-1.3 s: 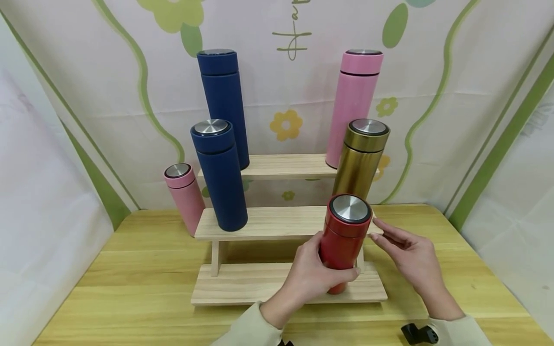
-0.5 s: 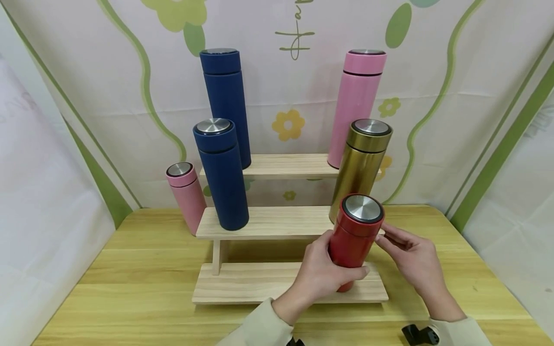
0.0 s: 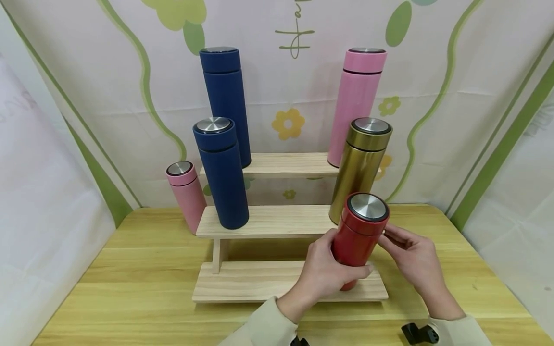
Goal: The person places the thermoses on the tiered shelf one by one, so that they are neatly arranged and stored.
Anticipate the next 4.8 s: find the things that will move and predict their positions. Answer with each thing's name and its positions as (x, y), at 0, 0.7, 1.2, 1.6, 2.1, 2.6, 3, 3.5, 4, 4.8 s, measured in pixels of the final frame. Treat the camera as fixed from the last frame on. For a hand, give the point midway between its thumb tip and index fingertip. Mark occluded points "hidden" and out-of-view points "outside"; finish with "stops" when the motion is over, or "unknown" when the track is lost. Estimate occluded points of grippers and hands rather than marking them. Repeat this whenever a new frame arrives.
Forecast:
left hand: (366, 257) (369, 256) (368, 254) (362, 257) (362, 258) (361, 258) (359, 261) (342, 265) (315, 266) (272, 267)

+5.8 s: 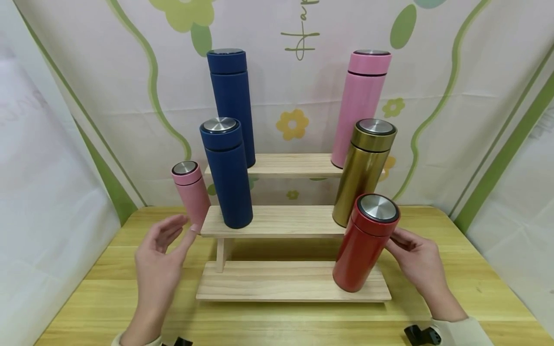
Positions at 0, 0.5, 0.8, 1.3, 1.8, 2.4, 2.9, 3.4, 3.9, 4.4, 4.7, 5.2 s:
pink thermos: (193, 196) (193, 196) (193, 196) (193, 196) (193, 196) (192, 196) (192, 196) (192, 197) (191, 197) (189, 197) (182, 192) (180, 193)
left hand: (187, 222) (183, 216) (185, 211) (188, 207) (193, 205) (194, 205) (197, 204) (198, 206) (198, 205) (196, 206) (190, 200) (190, 202)

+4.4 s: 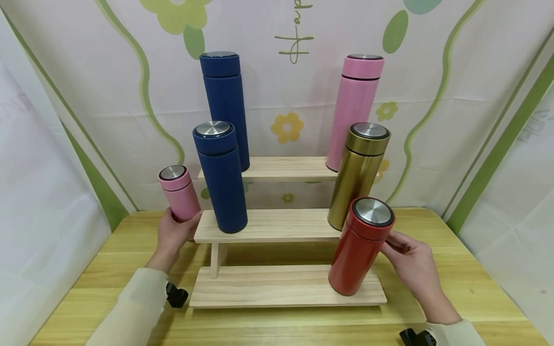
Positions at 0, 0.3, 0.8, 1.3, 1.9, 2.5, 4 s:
pink thermos: (182, 202) (175, 197) (173, 198) (172, 205) (165, 216) (159, 219) (198, 248)
left hand: (190, 210) (184, 204) (184, 206) (184, 215) (179, 224) (177, 231) (212, 262)

